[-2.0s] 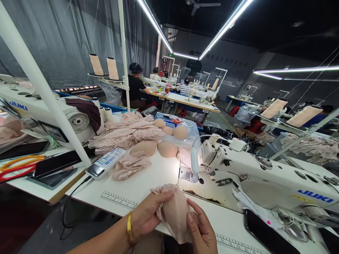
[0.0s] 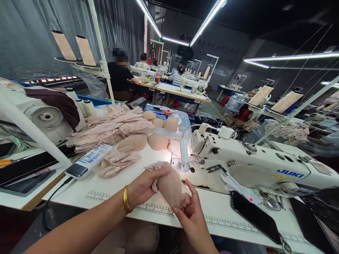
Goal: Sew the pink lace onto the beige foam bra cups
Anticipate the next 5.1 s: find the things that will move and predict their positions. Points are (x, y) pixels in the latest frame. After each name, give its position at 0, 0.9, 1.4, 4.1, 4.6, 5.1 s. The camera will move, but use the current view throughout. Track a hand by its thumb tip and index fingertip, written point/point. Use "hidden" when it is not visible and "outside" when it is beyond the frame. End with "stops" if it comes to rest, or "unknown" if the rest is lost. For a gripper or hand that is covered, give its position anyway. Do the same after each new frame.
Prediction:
pink lace and mesh cup piece: (169, 185) (180, 192) (180, 191) (185, 173) (184, 171) (182, 172)
right hand: (177, 204)/(186, 180) (190, 174)/(181, 173) (192, 171)/(182, 169) (196, 169)/(188, 167) (196, 171)/(188, 165) (186, 174)/(182, 172)

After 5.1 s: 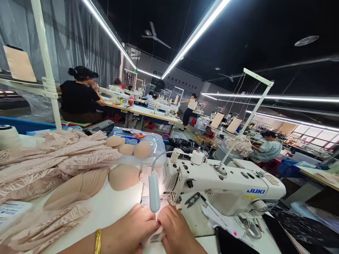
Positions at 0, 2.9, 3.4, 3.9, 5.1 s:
pink lace and mesh cup piece: (157, 224) (159, 223) (159, 224) (150, 196) (148, 185)
right hand: (163, 227)/(157, 225) (176, 211)/(169, 210) (170, 229)/(164, 239) (167, 221)/(159, 223) (167, 219)/(160, 219)

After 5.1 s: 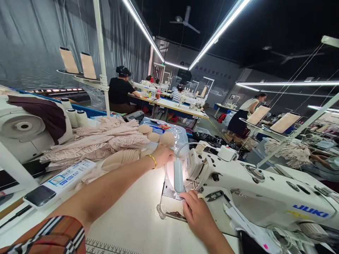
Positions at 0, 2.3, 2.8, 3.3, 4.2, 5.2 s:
pink lace and mesh cup piece: (171, 168) (159, 194) hidden hidden hidden hidden
pink lace and mesh cup piece: (99, 185) (99, 185) (105, 185) (135, 175) outside hidden
black thread snips: (214, 196) (214, 196) (214, 196) (214, 196) (194, 203) (219, 229)
left hand: (174, 156)/(173, 153) (147, 232)/(147, 233) (87, 216)/(97, 211) (118, 181)/(124, 186) (145, 243)/(152, 226) unknown
right hand: (186, 201)/(180, 198) (169, 217)/(158, 210) unknown

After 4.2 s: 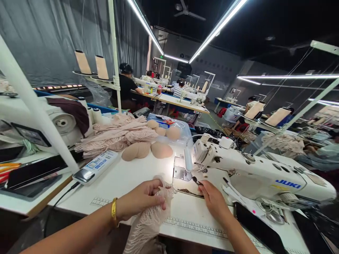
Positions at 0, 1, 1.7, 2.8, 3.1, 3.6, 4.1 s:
pink lace and mesh cup piece: (150, 219) hidden (166, 204) (161, 195) (160, 195) (170, 189) (167, 176)
black thread snips: (198, 183) (219, 198) stops
right hand: (201, 185)/(198, 188) (186, 197)/(183, 192) (180, 197)/(176, 200) unknown

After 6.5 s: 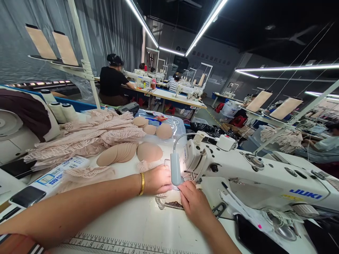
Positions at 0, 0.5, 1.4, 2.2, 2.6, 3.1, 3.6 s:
pink lace and mesh cup piece: (156, 169) (151, 172) (142, 232) (155, 231) (156, 232) (158, 231) (166, 236)
left hand: (171, 186)/(171, 186) (162, 183)/(166, 185) (144, 216)/(147, 201) (151, 196)/(156, 205) (155, 208)/(159, 206) (160, 205)/(162, 207) (148, 230)/(149, 237)

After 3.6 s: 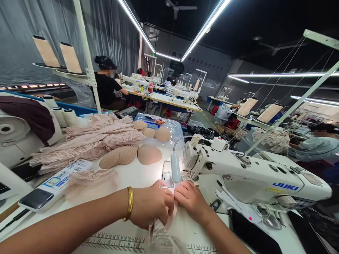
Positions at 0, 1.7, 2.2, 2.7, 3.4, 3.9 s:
pink lace and mesh cup piece: (168, 229) (171, 214) (171, 215) stops
left hand: (152, 225)/(154, 230) (151, 209)/(159, 212) (153, 211)/(161, 212) (153, 211)/(159, 213) (152, 207)/(159, 210) (153, 210)/(159, 211)
right hand: (178, 194)/(175, 201) (180, 194)/(173, 191) (183, 194)/(174, 191) (186, 193)/(177, 191) (186, 192)/(176, 187) (187, 192)/(177, 188)

